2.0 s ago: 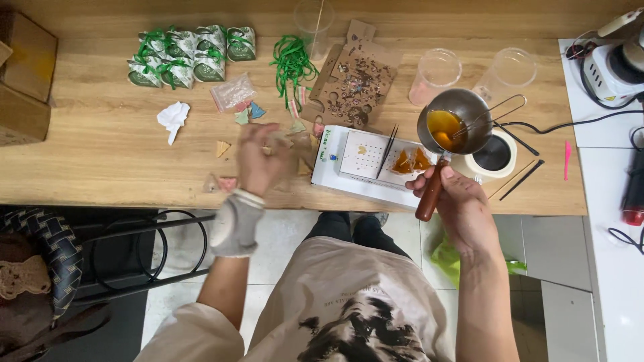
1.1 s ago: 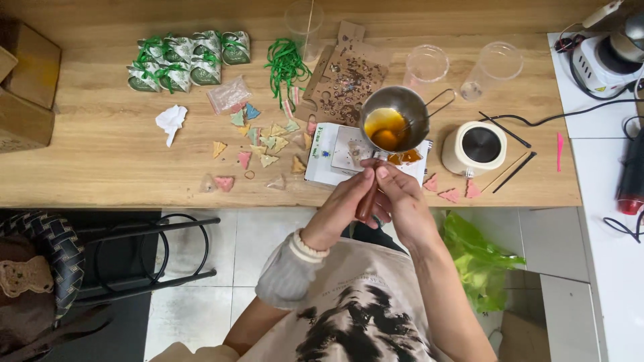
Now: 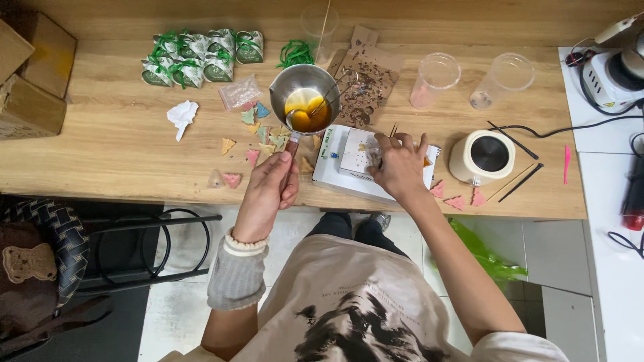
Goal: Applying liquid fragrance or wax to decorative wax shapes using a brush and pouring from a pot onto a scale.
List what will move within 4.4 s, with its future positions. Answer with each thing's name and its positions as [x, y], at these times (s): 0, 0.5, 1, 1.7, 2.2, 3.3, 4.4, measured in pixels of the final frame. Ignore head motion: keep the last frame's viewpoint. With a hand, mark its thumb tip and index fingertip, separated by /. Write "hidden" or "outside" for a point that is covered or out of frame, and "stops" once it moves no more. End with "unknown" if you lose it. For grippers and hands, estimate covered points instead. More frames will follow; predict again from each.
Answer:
small steel pot with wooden handle: [305, 100] [362, 112] [367, 126] [359, 131] [341, 127] [366, 135] [345, 129]
small wire-handled ladle: [322, 102] [373, 118] [387, 122] [387, 130] [400, 137] [385, 135] [403, 133]
left hand: [285, 155]/[294, 172] [330, 160]/[330, 176] [340, 167]/[330, 177] [332, 167]/[324, 176] [320, 163]/[317, 169] [342, 171]/[331, 177] [324, 166]/[317, 171]
right hand: [370, 173]/[378, 136] [401, 121]/[401, 107] [406, 113]/[401, 109] [418, 107]/[408, 112] [427, 126]/[421, 125] [398, 131]/[396, 126] [425, 127]/[423, 124]

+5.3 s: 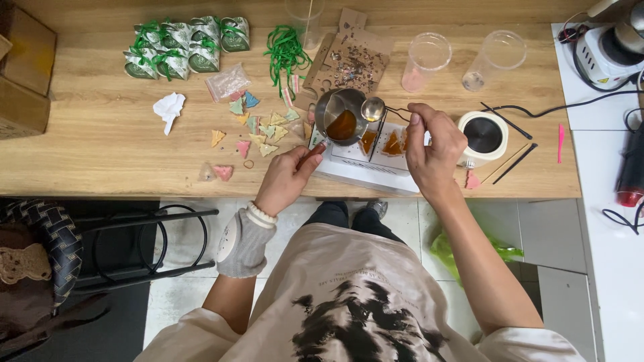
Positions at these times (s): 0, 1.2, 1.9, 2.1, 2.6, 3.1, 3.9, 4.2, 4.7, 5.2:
small steel pot with wooden handle: [341, 117] [298, 110] [286, 115] [280, 114] [307, 113] [322, 108] [317, 103] [311, 103] [296, 108] [288, 113]
small wire-handled ladle: [390, 110] [312, 111] [304, 119] [299, 117] [324, 119] [343, 117] [343, 104] [337, 105] [321, 109] [311, 113]
clear tree-shaped wax mold: [368, 141] [366, 142] [366, 123] stops
small metal scraper: hidden [432, 139] [432, 139] [432, 139] [432, 139] [432, 139] [438, 138] [423, 145] [388, 159] [385, 155]
left hand: [320, 157]/[313, 160] [276, 156]/[280, 172] [265, 162]/[272, 178] [260, 162]/[268, 177] [283, 165]/[290, 180] [295, 163]/[302, 177] [294, 155]/[301, 170] [288, 157]/[295, 171] [276, 161]/[284, 176] [271, 165]/[278, 178]
right hand: [415, 114]/[412, 107] [367, 167]/[369, 121] [377, 140]/[365, 100] [376, 138]/[362, 98] [379, 125]/[381, 110] [509, 178]/[507, 175] [435, 167]/[433, 160] [467, 157]/[467, 154] [405, 169]/[400, 159] [399, 162]/[399, 162]

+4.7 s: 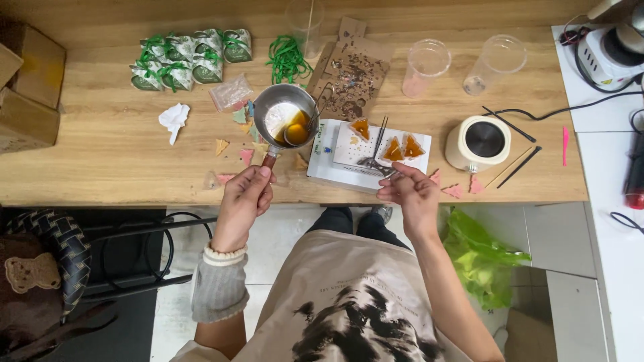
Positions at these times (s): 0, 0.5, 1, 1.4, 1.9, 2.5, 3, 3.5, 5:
small steel pot with wooden handle: [285, 117] [278, 122] [278, 122] [280, 123] [277, 121] [281, 123] [283, 122] [280, 121] [308, 130]
small wire-handled ladle: [310, 118] [301, 122] [301, 123] [303, 124] [301, 122] [304, 124] [306, 124] [304, 123] [320, 133]
small metal scraper: [379, 167] [377, 163] [374, 160] [374, 160] [373, 160] [373, 161] [371, 159] [365, 158] [370, 149]
left hand: [265, 170]/[274, 184] [261, 173]/[269, 186] [260, 174]/[270, 187] [261, 175]/[270, 189] [259, 174]/[269, 188] [262, 174]/[271, 187] [264, 174]/[273, 187] [261, 174]/[270, 187] [299, 165]/[301, 177]
right hand: [399, 177]/[393, 166] [393, 169]/[393, 169] [392, 166]/[391, 166] [394, 165]/[394, 166] [386, 168]/[391, 167] [380, 168]/[381, 164] [379, 162]/[380, 161] [375, 162]/[375, 161] [385, 153]/[383, 153]

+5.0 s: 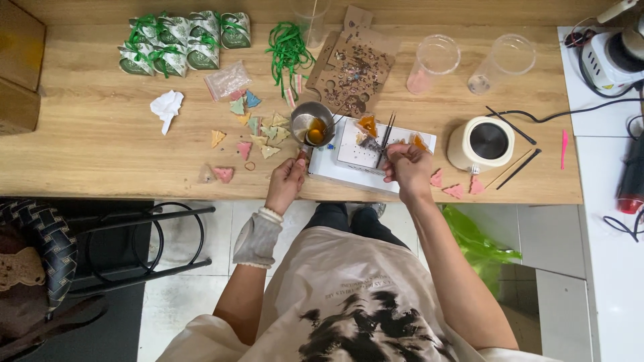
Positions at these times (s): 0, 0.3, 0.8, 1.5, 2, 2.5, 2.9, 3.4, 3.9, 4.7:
small steel pot with wooden handle: [312, 125] [317, 125] [319, 125] [319, 127] [320, 127] [310, 124] [309, 126] [303, 128] [314, 125] [323, 139]
small wire-handled ladle: [324, 128] [329, 128] [329, 129] [328, 130] [326, 130] [319, 130] [323, 131] [319, 130] [329, 132] [339, 140]
small metal scraper: [378, 147] [379, 143] [374, 140] [376, 139] [331, 126] [321, 144] [419, 118] [529, 192] [501, 176] [498, 174]
left hand: [302, 161]/[303, 173] [309, 162]/[311, 173] [311, 162]/[313, 172] [311, 164]/[318, 163] [311, 163]/[313, 174] [301, 164]/[306, 175] [296, 168]/[301, 181] [289, 170]/[293, 182] [297, 171]/[303, 184] [304, 185]/[310, 198]
right hand: [392, 151]/[389, 151] [394, 146]/[391, 146] [388, 140]/[386, 142] [385, 131]/[383, 136] [335, 122]/[334, 125] [344, 165]/[329, 148] [431, 135]/[429, 122] [535, 200]/[532, 193] [506, 179]/[507, 172] [389, 146]/[364, 109]

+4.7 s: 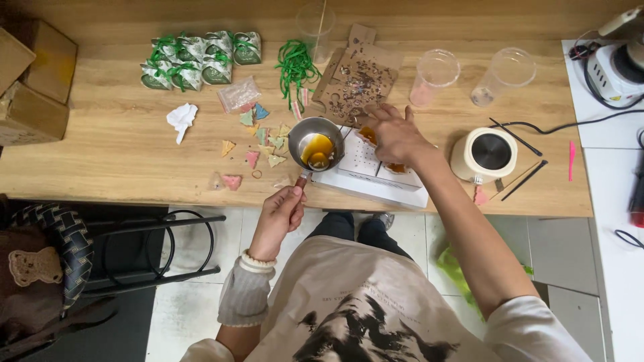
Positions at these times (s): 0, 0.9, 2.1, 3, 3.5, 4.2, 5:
small steel pot with wooden handle: [316, 145] [336, 146] [433, 134] [426, 145] [378, 136] [379, 122] [472, 150]
small wire-handled ladle: [332, 146] [353, 142] [453, 117] [443, 131] [386, 119] [388, 104] [492, 135]
clear tree-shaped wax mold: [368, 134] [369, 141] [369, 141] [340, 133] [193, 154] [188, 150] [187, 156]
left hand: [297, 190]/[304, 202] [320, 188]/[327, 201] [374, 183]/[358, 158] [348, 149]/[328, 118] [206, 165]/[181, 149] [204, 158]/[174, 143] [322, 153]/[336, 145]
right hand: [382, 152]/[357, 117] [379, 169]/[383, 165] [433, 177]/[413, 186] [431, 187]/[412, 196] [391, 175]/[377, 185] [393, 164]/[377, 171] [474, 198]/[456, 198]

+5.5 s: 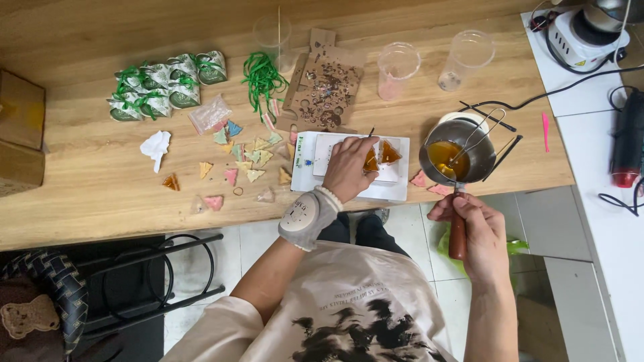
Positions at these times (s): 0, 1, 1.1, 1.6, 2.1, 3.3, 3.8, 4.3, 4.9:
small steel pot with wooden handle: [458, 153] [372, 154] [354, 153] [328, 145] [336, 144] [482, 158] [479, 161] [438, 155] [366, 134]
small wire-handled ladle: [475, 138] [381, 136] [362, 133] [333, 124] [344, 124] [504, 142] [499, 147] [454, 138] [378, 114]
clear tree-shaped wax mold: [370, 161] [195, 181] [175, 195] [162, 209] [160, 211] [165, 213] [165, 213] [165, 213] hidden
clear tree-shaped wax mold: [389, 154] [389, 154] [389, 154] [389, 154] [389, 154] [390, 154] [389, 158] [272, 162] [170, 210]
left hand: [377, 175]/[376, 138] [211, 185]/[187, 163] [187, 199]/[166, 179] [170, 217]/[153, 199] [174, 215]/[142, 199] [394, 171]/[392, 136] [394, 170]/[390, 137] [283, 174]/[269, 143] [181, 214]/[153, 197]
right hand: [461, 200]/[441, 205] [388, 198]/[374, 206] [371, 195]/[359, 204] [344, 185]/[334, 195] [353, 187]/[342, 197] [484, 202]/[463, 205] [479, 204]/[459, 209] [443, 200]/[425, 205] [382, 178]/[370, 185]

